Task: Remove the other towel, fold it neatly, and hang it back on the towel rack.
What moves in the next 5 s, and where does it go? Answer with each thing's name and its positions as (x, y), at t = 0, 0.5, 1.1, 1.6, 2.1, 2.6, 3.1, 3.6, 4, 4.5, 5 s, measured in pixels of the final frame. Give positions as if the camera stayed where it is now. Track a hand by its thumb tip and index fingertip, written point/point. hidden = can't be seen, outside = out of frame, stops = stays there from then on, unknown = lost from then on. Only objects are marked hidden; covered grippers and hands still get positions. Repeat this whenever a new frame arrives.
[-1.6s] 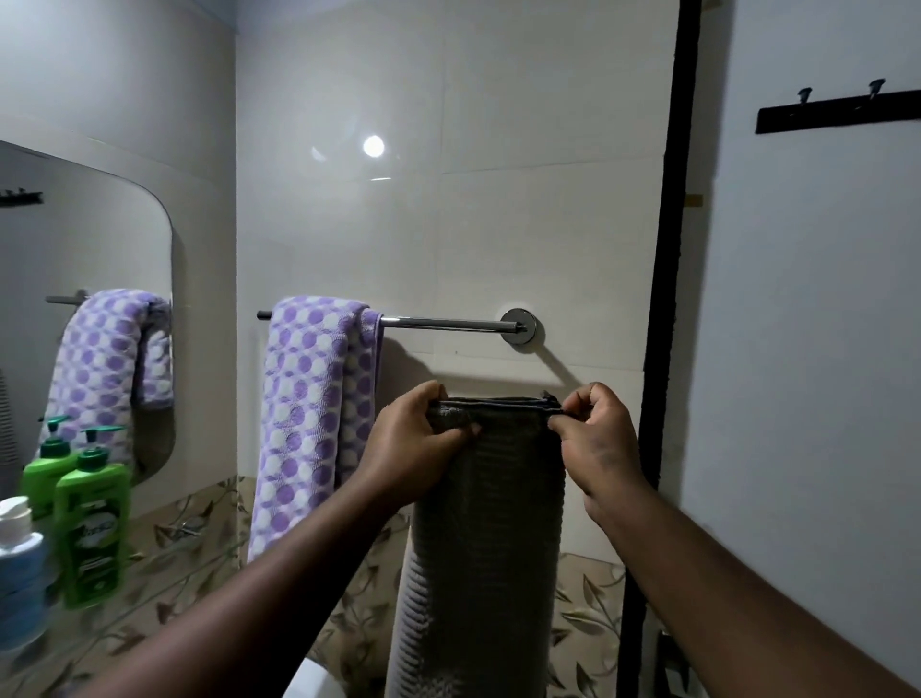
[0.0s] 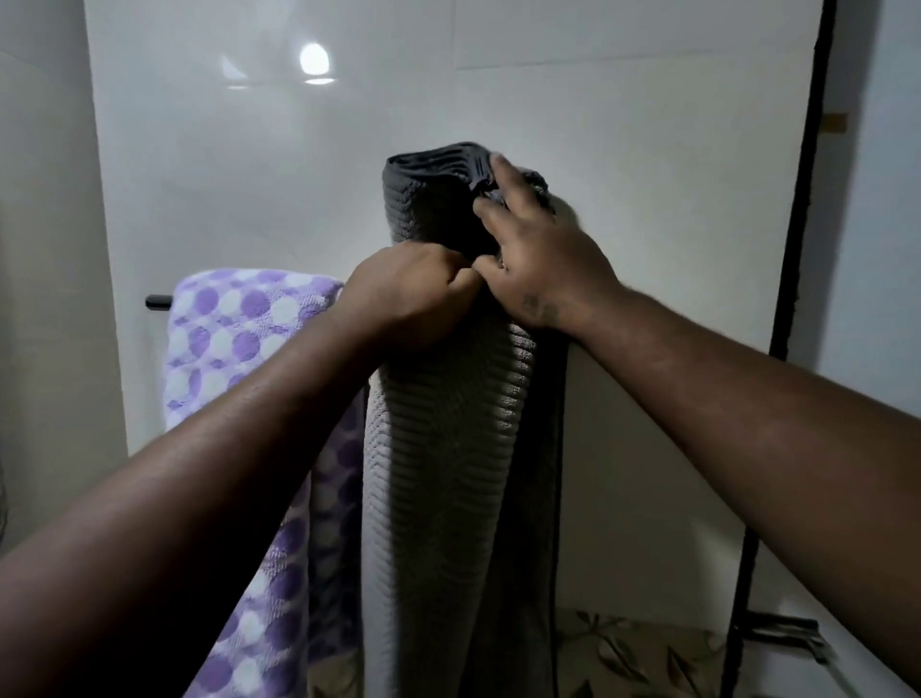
gray ribbed towel: (460, 446) (451, 478) (467, 483) (464, 497) (474, 491) (445, 492) (467, 503) (457, 541) (466, 551) (461, 525) (445, 531)
right hand: (480, 256)/(475, 200) (481, 262)/(515, 296) (475, 293)/(481, 311) (547, 381)/(556, 371) (536, 340)/(517, 366) (534, 378)/(523, 386) (535, 384)/(506, 374) (522, 404)/(498, 428) (559, 382)/(554, 412) (566, 361)/(538, 381) (554, 366)/(541, 375)

